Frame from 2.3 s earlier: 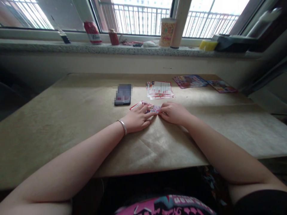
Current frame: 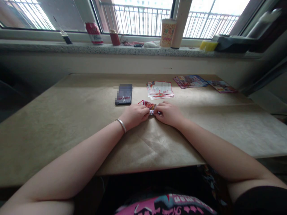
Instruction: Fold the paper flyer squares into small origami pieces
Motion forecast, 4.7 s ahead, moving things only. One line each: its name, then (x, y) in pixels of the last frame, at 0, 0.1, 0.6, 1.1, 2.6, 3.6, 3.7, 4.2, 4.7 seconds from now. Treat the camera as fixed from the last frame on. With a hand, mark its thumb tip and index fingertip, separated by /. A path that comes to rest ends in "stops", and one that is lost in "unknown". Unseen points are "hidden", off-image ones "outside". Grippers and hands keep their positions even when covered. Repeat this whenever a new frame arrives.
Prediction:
red-bordered flyer square with creases: (150, 107) (150, 109) (152, 112) (153, 111) (151, 107) (153, 109) (153, 108) (154, 108) (154, 113)
left hand: (148, 113)/(146, 116) (148, 112)/(146, 114) (150, 112)/(150, 113) (151, 111)/(148, 112) (142, 105)/(140, 106) (151, 112)/(149, 113) (150, 112)/(147, 113) (145, 108)/(142, 109) (149, 117)/(154, 109)
right hand: (156, 114)/(155, 115) (156, 113)/(155, 114) (156, 114)/(155, 114) (159, 112)/(159, 113) (171, 107)/(171, 108) (159, 112)/(158, 113) (161, 111)/(161, 112) (168, 107)/(168, 109) (163, 111)/(162, 112)

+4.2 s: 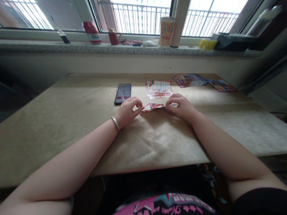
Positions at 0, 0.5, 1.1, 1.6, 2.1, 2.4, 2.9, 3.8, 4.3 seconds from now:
red-bordered flyer square with creases: (152, 107) (153, 113) (152, 114) (152, 114) (153, 113) (153, 112) stops
left hand: (143, 107)/(141, 109) (148, 116)/(152, 109) (150, 117)/(150, 112) (150, 115)/(151, 110) (146, 113)/(148, 111) (145, 112)/(146, 110) (144, 110)/(143, 108) (148, 118)/(150, 109) (144, 113)/(145, 111)
right hand: (166, 107)/(166, 108) (162, 111)/(161, 111) (156, 117)/(156, 107) (156, 115)/(157, 110) (162, 110)/(161, 107) (164, 109)/(163, 104) (162, 109)/(161, 107) (159, 114)/(155, 108) (165, 111)/(162, 109)

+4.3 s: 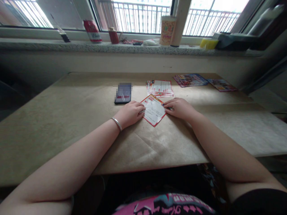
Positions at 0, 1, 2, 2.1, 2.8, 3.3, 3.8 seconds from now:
red-bordered flyer square with creases: (153, 110) (151, 108) (151, 105) stops
left hand: (144, 113)/(146, 111) (149, 127)/(152, 113) (149, 112)/(150, 115) (148, 111)/(147, 114) (145, 109)/(143, 111) (143, 108)/(141, 110) (147, 113)/(148, 112)
right hand: (165, 110)/(162, 109) (160, 114)/(158, 114) (166, 112)/(163, 112) (165, 112)/(162, 112) (161, 111)/(158, 107) (160, 112)/(154, 112) (160, 110)/(155, 111)

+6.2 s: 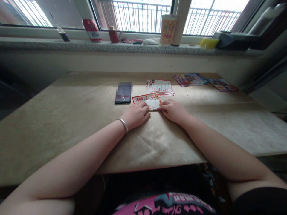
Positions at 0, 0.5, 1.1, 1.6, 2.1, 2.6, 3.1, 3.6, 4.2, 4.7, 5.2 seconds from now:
left hand: (150, 114)/(149, 109) (153, 117)/(153, 109) (153, 117)/(155, 109) (153, 117)/(155, 109) (153, 117)/(155, 108) (152, 117)/(155, 109) (153, 118)/(156, 108) (152, 119)/(156, 110) (149, 117)/(154, 112) (141, 112)/(145, 113) (136, 112)/(134, 116)
right hand: (162, 109)/(157, 111) (163, 110)/(158, 110) (164, 110)/(160, 111) (169, 110)/(164, 111) (173, 110)/(167, 112) (176, 107)/(170, 111) (164, 111)/(157, 111) (162, 112)/(158, 113) stops

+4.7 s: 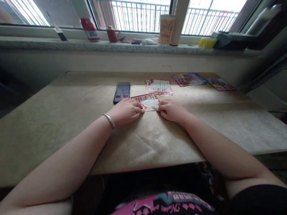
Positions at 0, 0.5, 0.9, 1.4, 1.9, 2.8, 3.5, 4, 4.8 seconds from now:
left hand: (140, 112)/(143, 113) (134, 112)/(133, 116) (146, 111)/(149, 109) (148, 113)/(145, 115) (149, 110)/(148, 111) (148, 109)/(145, 111) (147, 109)/(146, 111) (152, 111)/(148, 112) (147, 107)/(144, 109)
right hand: (161, 112)/(157, 113) (162, 112)/(158, 113) (158, 112)/(156, 113) (156, 112)/(154, 113) (154, 111)/(153, 112) (164, 109)/(164, 109) (159, 110)/(159, 109) (154, 111)/(154, 113) (163, 107)/(163, 109)

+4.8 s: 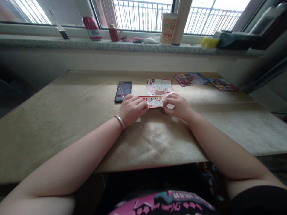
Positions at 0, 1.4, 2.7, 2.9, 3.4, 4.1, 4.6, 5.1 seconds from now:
red-bordered flyer square with creases: (152, 102) (157, 103) (157, 103) (157, 103) (156, 102) (159, 106) stops
left hand: (148, 106)/(145, 109) (151, 113)/(152, 108) (148, 113)/(147, 112) (147, 112)/(145, 114) (143, 109)/(144, 110) (147, 113)/(150, 112) (146, 113)/(150, 111) (147, 114)/(154, 108)
right hand: (165, 107)/(165, 109) (167, 104)/(162, 104) (165, 108)/(163, 107) (166, 108)/(161, 107) (161, 113)/(159, 111) (162, 111)/(163, 114) (161, 105)/(161, 107) (165, 106)/(167, 107)

